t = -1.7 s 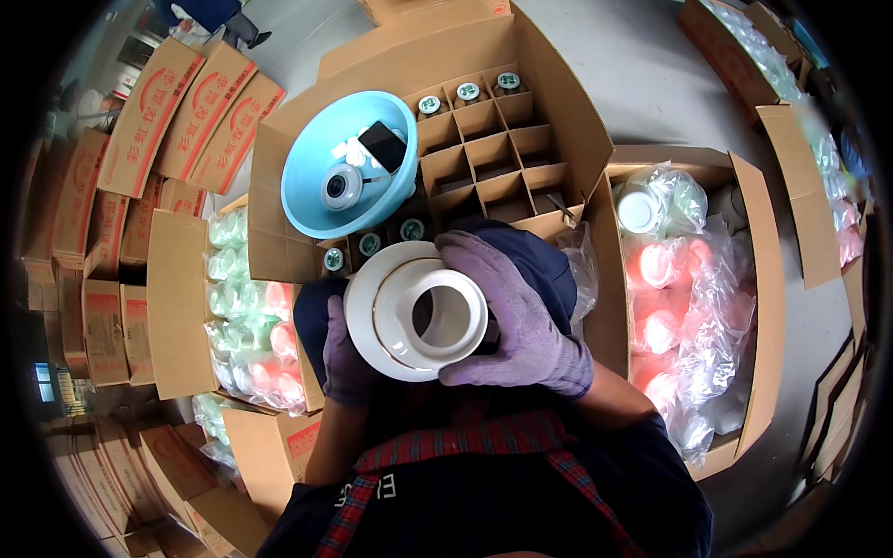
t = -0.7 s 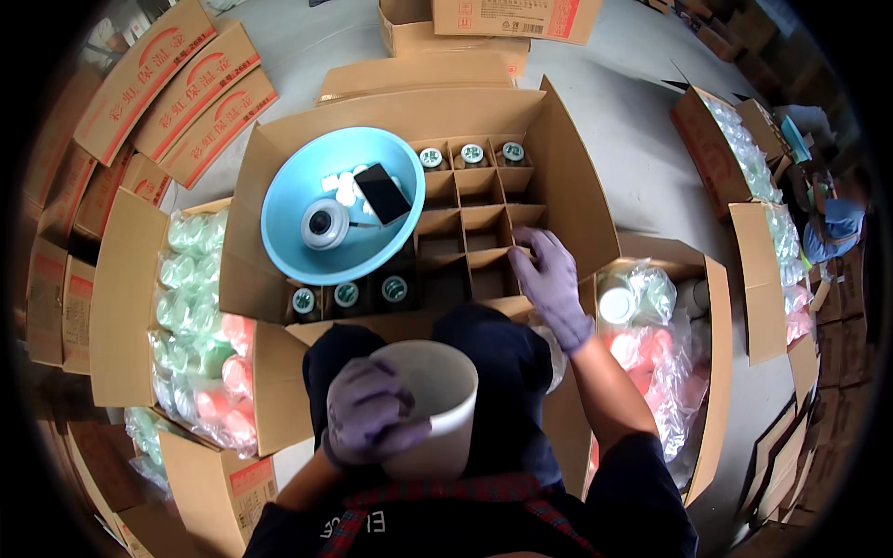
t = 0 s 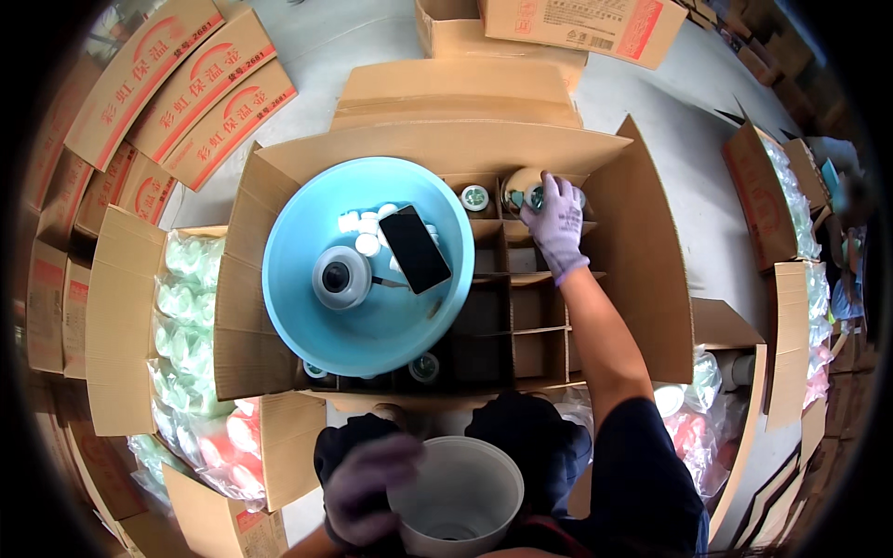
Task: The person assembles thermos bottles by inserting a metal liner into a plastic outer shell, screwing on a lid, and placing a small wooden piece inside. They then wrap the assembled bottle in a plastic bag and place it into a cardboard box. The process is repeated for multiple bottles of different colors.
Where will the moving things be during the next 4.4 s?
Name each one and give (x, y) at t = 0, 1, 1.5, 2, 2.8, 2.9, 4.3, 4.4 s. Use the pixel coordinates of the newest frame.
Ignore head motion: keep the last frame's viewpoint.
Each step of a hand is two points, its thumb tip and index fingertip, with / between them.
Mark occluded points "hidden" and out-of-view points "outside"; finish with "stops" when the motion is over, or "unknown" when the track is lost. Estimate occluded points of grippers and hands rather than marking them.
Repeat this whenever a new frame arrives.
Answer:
white thermos shell: (458, 499) (473, 557) outside outside (597, 473) (596, 483) (593, 516) (580, 539)
silver thermos liner: (527, 193) (580, 484) (571, 529) (564, 553) (587, 489) (583, 508) hidden hidden
white thermos stopper: hidden hidden hidden hidden hidden hidden (472, 523) (469, 548)
left hand: (400, 510)/(405, 468) outside/(398, 523) outside outside (385, 283)/(369, 258) (399, 272)/(381, 245) (433, 507)/(400, 440) (378, 464)/(335, 390)
right hand: (527, 206)/(545, 173) (642, 470)/(637, 386) (571, 527)/(583, 500) (601, 517)/(582, 481) (636, 477)/(626, 466) (636, 480)/(622, 468) (635, 546)/(646, 497) outside/(638, 515)

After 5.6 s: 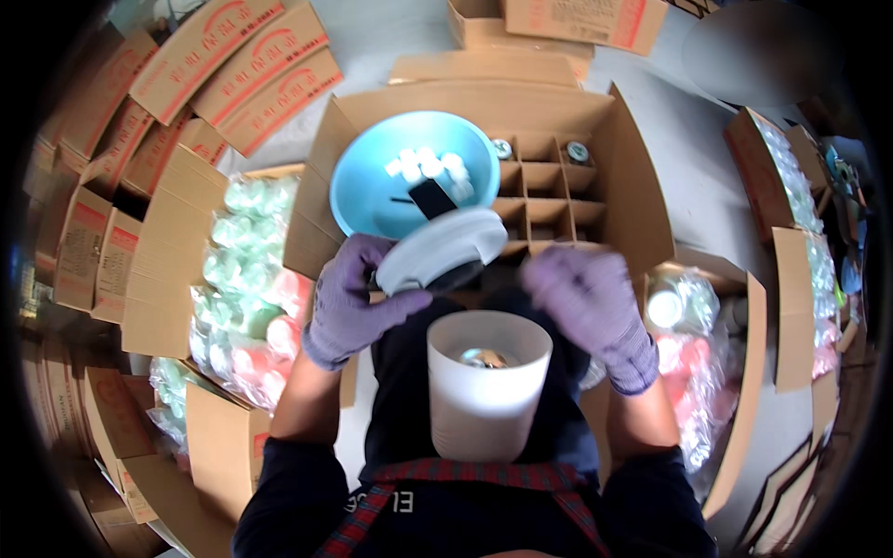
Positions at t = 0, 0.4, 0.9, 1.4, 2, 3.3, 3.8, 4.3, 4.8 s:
white thermos shell: (486, 391) (491, 411) (494, 403) (491, 401) (476, 402) (493, 459) (489, 435) (467, 433) (464, 456)
grey-white thermos base cap: (441, 252) (492, 342) (499, 334) (499, 333) (497, 335) (557, 460) (544, 426) (524, 423) (527, 470)
small wooden tool: (601, 288) (601, 288) (601, 288) (601, 288) (601, 288) (601, 288) (601, 288) (585, 271) (541, 469)
left hand: (427, 290)/(400, 261) (458, 375)/(485, 338) (426, 305)/(436, 267) (428, 321)/(443, 284) (443, 320)/(461, 292) (490, 433)/(490, 406) (479, 474)/(488, 439) (452, 409)/(458, 404) (505, 407)/(505, 404)
right hand: (525, 284)/(530, 281) (539, 360)/(514, 336) (540, 413)/(536, 335) (532, 436)/(510, 374) (519, 451)/(519, 336) (575, 481)/(568, 445) (539, 430)/(555, 409) (583, 272)/(587, 271) (573, 495)/(564, 490)

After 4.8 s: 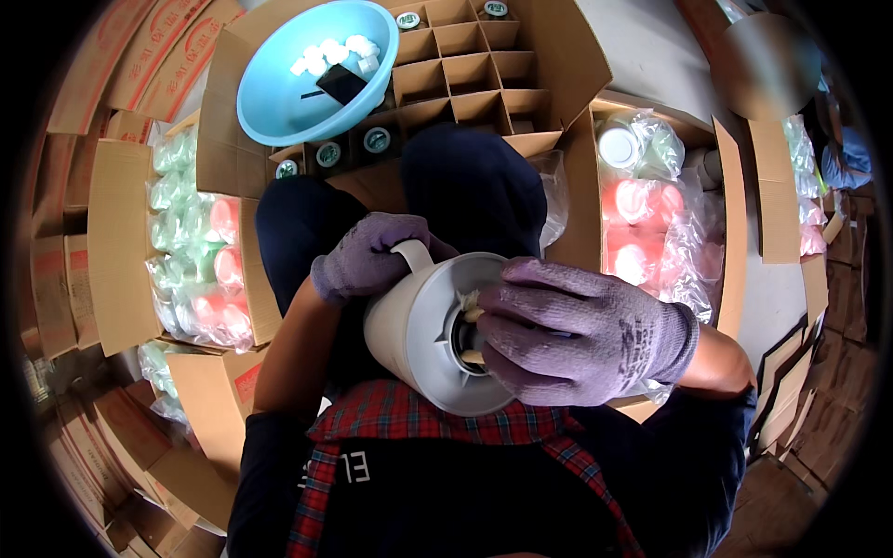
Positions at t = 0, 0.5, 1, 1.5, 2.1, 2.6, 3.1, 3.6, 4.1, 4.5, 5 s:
white thermos shell: (398, 332) (415, 325) (375, 251) (383, 262) (419, 284) (436, 312) (419, 314) (408, 274) stops
grey-white thermos base cap: (467, 335) (482, 312) (356, 181) hidden hidden hidden hidden hidden hidden hidden hidden
white thermos stopper: hidden hidden hidden (371, 150) (398, 184) hidden hidden hidden hidden hidden hidden
small wooden tool: (472, 328) (486, 293) (517, 110) (534, 135) (534, 135) (534, 135) (534, 135) (534, 135) hidden hidden hidden
white cup lid: (618, 146) (618, 146) (618, 146) (618, 146) (615, 137) (414, 218) (404, 193) (396, 173) (381, 181) stops
clear plastic bag: (684, 251) (684, 251) (684, 251) (684, 251) (684, 251) (684, 251) (684, 251) (684, 251) (685, 190) outside (345, 35)
left hand: (429, 264)/(429, 261) (379, 303)/(372, 300) (313, 322)/(328, 274) (316, 268)/(327, 265) (367, 310)/(367, 282) (408, 343)/(385, 321) (429, 327)/(395, 279) (365, 261)/(342, 209) (318, 146)/(337, 118) (352, 37)/(353, 26) (286, 131)/(281, 123)
right hand: (524, 360)/(503, 352) (505, 315)/(516, 284) (534, 126)/(539, 116) (661, 203)/(686, 193) (615, 159)/(615, 111) (465, 269)/(398, 175) (339, 235)/(359, 191) (441, 128)/(456, 108) (625, 178)/(621, 170) (448, 101)/(447, 108) (469, 59)/(453, 48)

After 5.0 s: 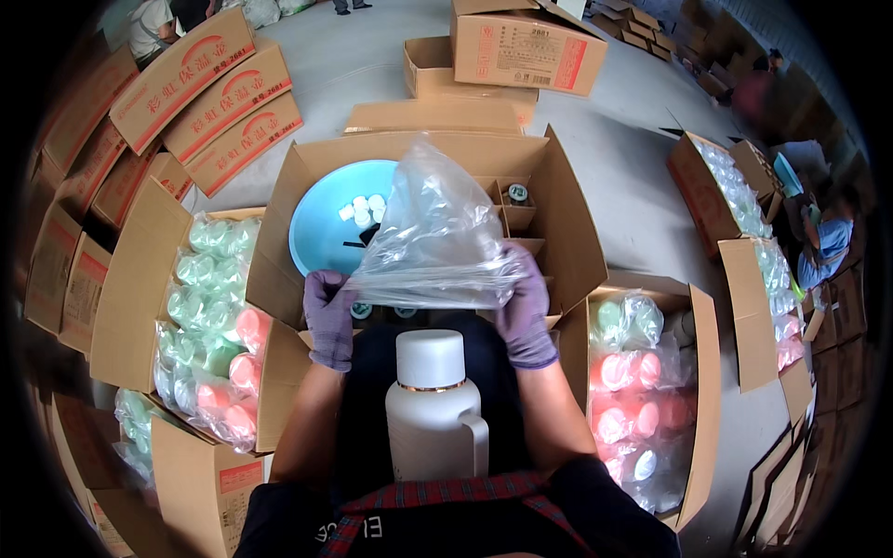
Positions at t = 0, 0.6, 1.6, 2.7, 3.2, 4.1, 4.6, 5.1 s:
white thermos shell: (435, 432) (429, 420) (340, 458) (211, 355) (237, 365) (210, 362) stops
white cup lid: (430, 359) (391, 333) (262, 451) (184, 339) (230, 357) (206, 360) stops
clear plastic bag: (430, 237) (423, 396) (320, 463) (202, 351) (233, 362) (210, 362) stops
green thermos shell: hidden hidden (188, 359) (188, 359) (188, 359) (206, 318) (127, 341) (407, 422)
clear plastic bag: hidden hidden (188, 359) (188, 359) (188, 359) (206, 318) (124, 344) (386, 429)
green cup lid: hidden hidden hidden hidden (197, 360) (139, 364) (96, 364) (443, 413)
left hand: (343, 283)/(340, 273) (399, 484)/(390, 466) (336, 487)/(334, 468) (209, 377)/(210, 377) (236, 381)/(234, 375) (217, 350)/(212, 345) (132, 326)/(132, 327) (467, 511)/(474, 492)
right hand: (504, 261)/(493, 249) (482, 471)/(489, 452) (483, 480)/(465, 466) (434, 433)/(437, 428) (422, 427)/(437, 429) (431, 440)/(442, 443) (416, 437)/(418, 433) (465, 446)/(434, 352)

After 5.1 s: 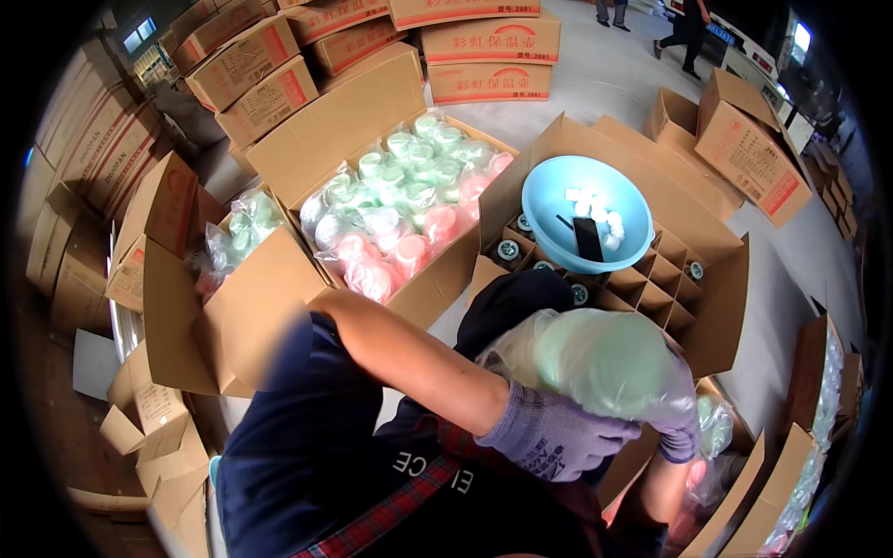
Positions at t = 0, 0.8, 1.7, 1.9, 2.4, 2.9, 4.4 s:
green thermos shell: (586, 360) (554, 397) (598, 421) (567, 396) (554, 355) stops
clear plastic bag: (565, 356) (640, 397) (638, 410) stops
green thermos base cap: hidden hidden (670, 384) (626, 352) (611, 315) (596, 279) (616, 256)
green cup lid: (621, 365) (478, 404) (559, 439) hidden hidden hidden hidden
left hand: (565, 461)/(577, 450) (486, 392)/(528, 365) (531, 350)/(543, 335) (560, 372)/(580, 329) (581, 290)/(586, 264) (620, 269)/(626, 255) (635, 269)/(653, 244)
right hand: (618, 399)/(642, 320) (630, 418)/(637, 415) (648, 380)/(671, 363) (608, 324)/(606, 330) (637, 360)/(658, 339) (643, 299)/(649, 269) (627, 281)/(662, 259)

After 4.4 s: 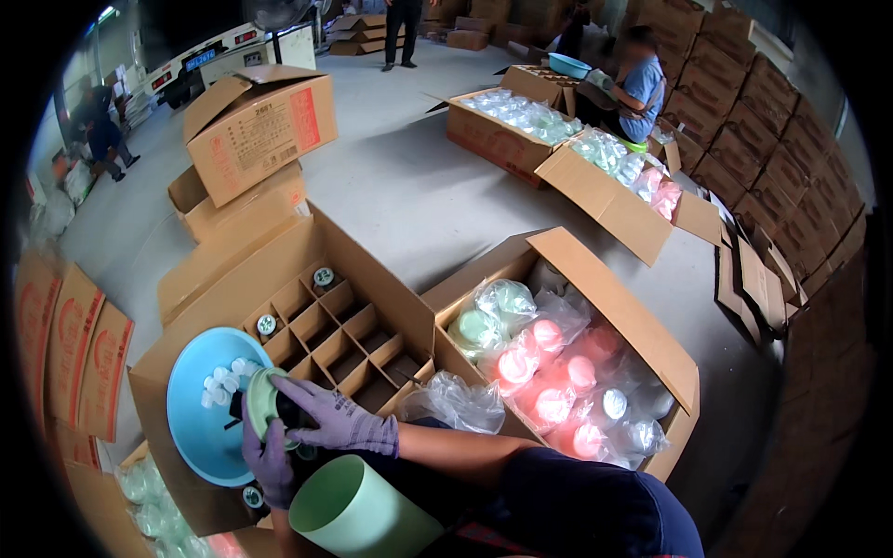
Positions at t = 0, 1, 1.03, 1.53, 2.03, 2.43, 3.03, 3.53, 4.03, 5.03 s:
silver thermos liner: (324, 279) (324, 279) (324, 279) (315, 276) (238, 411) (286, 393) hidden hidden hidden (525, 508)
green thermos shell: (360, 513) (379, 502) (379, 497) (363, 486) (366, 497) (366, 497) (448, 505) (486, 473) (491, 476) (524, 476)
green thermos base cap: (268, 405) (224, 423) stops
left hand: (276, 426)/(255, 386) (232, 443)/(210, 423) (241, 449)/(225, 429) (254, 474)/(295, 464) (291, 418)/(211, 374) (263, 468)/(216, 420) outside (452, 557)/(398, 528) outside outside
right hand: (290, 435)/(278, 373) (342, 304)/(344, 291) (340, 298)/(342, 283) (327, 285)/(327, 260) (279, 426)/(239, 342) (351, 339)/(311, 346) (477, 448)/(450, 427) (517, 456)/(494, 436) (514, 450)/(494, 431) (481, 427)/(440, 433)

